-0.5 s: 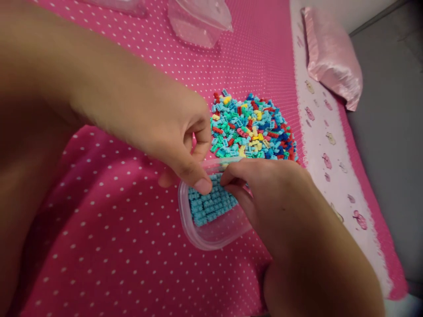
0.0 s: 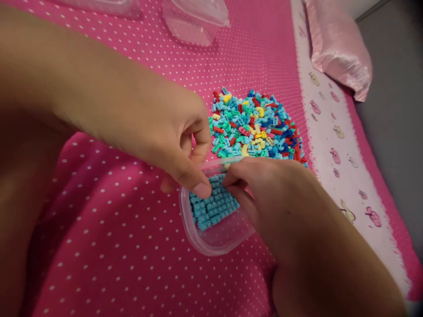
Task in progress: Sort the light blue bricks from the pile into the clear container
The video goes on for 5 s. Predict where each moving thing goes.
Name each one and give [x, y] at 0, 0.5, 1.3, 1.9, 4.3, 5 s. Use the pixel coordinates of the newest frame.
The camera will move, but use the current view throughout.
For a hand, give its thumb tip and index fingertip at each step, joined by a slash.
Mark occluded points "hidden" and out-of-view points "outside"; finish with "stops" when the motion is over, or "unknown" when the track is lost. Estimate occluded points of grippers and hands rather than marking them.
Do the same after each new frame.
clear plastic container with light blue bricks: [221, 207] [224, 204] [229, 208] [234, 211] [226, 219] [225, 216]
light blue brick: hidden hidden hidden [226, 140] [221, 182] [224, 181]
right hand: [236, 190]/[227, 200] [254, 160]/[247, 163] [227, 149]/[224, 151] [231, 139]/[230, 143] [220, 186]/[216, 198] [233, 185]/[212, 190]

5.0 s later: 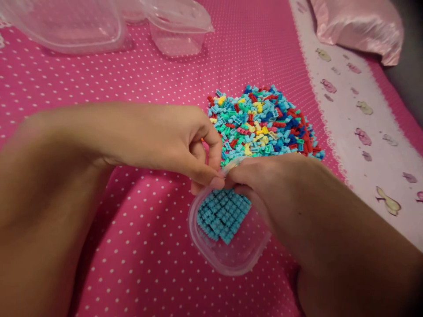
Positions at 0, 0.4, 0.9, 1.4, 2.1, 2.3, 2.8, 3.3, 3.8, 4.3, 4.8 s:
clear plastic container with light blue bricks: [230, 220] [230, 218] [231, 212] [231, 212] [231, 212] [231, 212] [231, 212] [224, 217] [220, 209] [220, 207] [220, 205]
light blue brick: hidden hidden hidden hidden hidden hidden [206, 147] [228, 181] [226, 175] stops
left hand: [218, 183]/[204, 183] [219, 186]/[202, 186] [205, 171]/[193, 167] [217, 153]/[217, 150] [216, 143]/[210, 127] [216, 127]/[199, 109] [220, 139]/[185, 121] [241, 292]/[209, 209] [226, 246]/[214, 193] [225, 244]/[215, 193] [224, 240]/[215, 194]
right hand: [235, 189]/[216, 196] [238, 185]/[222, 194] [244, 138]/[232, 143] [242, 113]/[226, 114] [233, 122]/[213, 130] [220, 138]/[207, 133] [215, 145]/[208, 148] [242, 184]/[231, 195] [236, 179]/[224, 186] [230, 170]/[223, 179] [231, 171]/[225, 177]

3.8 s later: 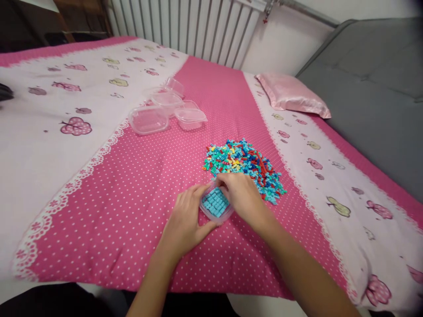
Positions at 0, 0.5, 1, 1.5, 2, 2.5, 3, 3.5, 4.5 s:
left hand: [220, 220]/[212, 187] [220, 220]/[212, 188] [219, 217]/[212, 189] [218, 217]/[211, 188] [216, 218]/[212, 190] [216, 216]/[212, 189] [203, 216]/[201, 187] [201, 217]/[202, 189] [202, 219]/[204, 189]
right hand: [224, 186]/[219, 191] [220, 182]/[218, 188] [222, 183]/[219, 187] [219, 183]/[217, 189] [214, 186]/[215, 192] [216, 185]/[216, 193] [230, 161]/[225, 157] [209, 161]/[210, 157] [211, 162]/[207, 163]

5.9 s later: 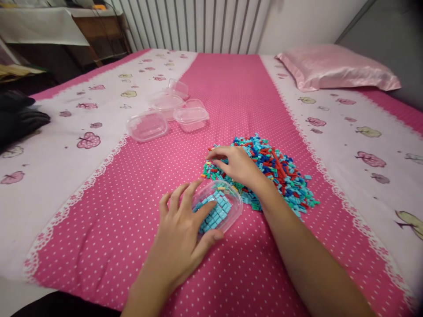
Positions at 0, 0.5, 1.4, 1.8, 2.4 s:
clear plastic container with light blue bricks: [217, 208] [219, 207] [211, 216] [209, 216] [208, 218]
light blue brick: [209, 161] [214, 176] hidden hidden hidden
left hand: [222, 229]/[218, 204] [226, 227]/[217, 203] [225, 254]/[199, 205] [228, 246]/[204, 204] [225, 244]/[207, 205]
right hand: [213, 162]/[205, 161] [217, 174]/[211, 176] [216, 191]/[215, 197] [213, 194]/[215, 197] [212, 192]/[213, 195]

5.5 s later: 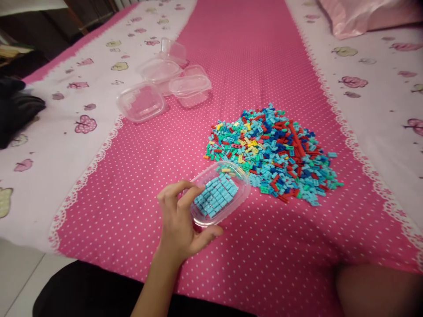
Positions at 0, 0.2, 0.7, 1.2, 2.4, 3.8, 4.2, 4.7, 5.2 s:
clear plastic container with light blue bricks: [219, 193] [220, 193] [219, 193] [220, 194] [220, 195] [209, 191] stops
left hand: [224, 229]/[206, 187] [224, 229]/[206, 188] [224, 229]/[204, 187] [228, 218]/[201, 185] [230, 218]/[202, 182] [226, 210]/[195, 180] [226, 210]/[197, 181] [225, 208]/[202, 185] [225, 208]/[202, 186]

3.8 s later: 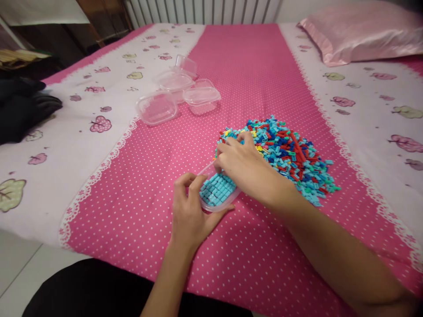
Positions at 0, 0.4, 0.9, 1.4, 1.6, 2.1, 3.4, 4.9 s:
clear plastic container with light blue bricks: [220, 187] [221, 186] [220, 187] [221, 186] [221, 185] [229, 196] [230, 194] [228, 200]
light blue brick: hidden hidden hidden hidden hidden hidden [224, 159] [223, 188]
left hand: [235, 206]/[208, 176] [235, 206]/[210, 177] [234, 205]/[213, 182] [234, 205]/[213, 183] [234, 204]/[213, 183] [225, 210]/[218, 187] [236, 218]/[219, 187] [242, 225]/[219, 191]
right hand: [221, 161]/[222, 172] [226, 163]/[226, 171] [225, 167]/[223, 174] [234, 166]/[229, 173] [234, 166]/[230, 174] [236, 155]/[228, 155] [230, 161]/[228, 163] [230, 186]/[228, 192]

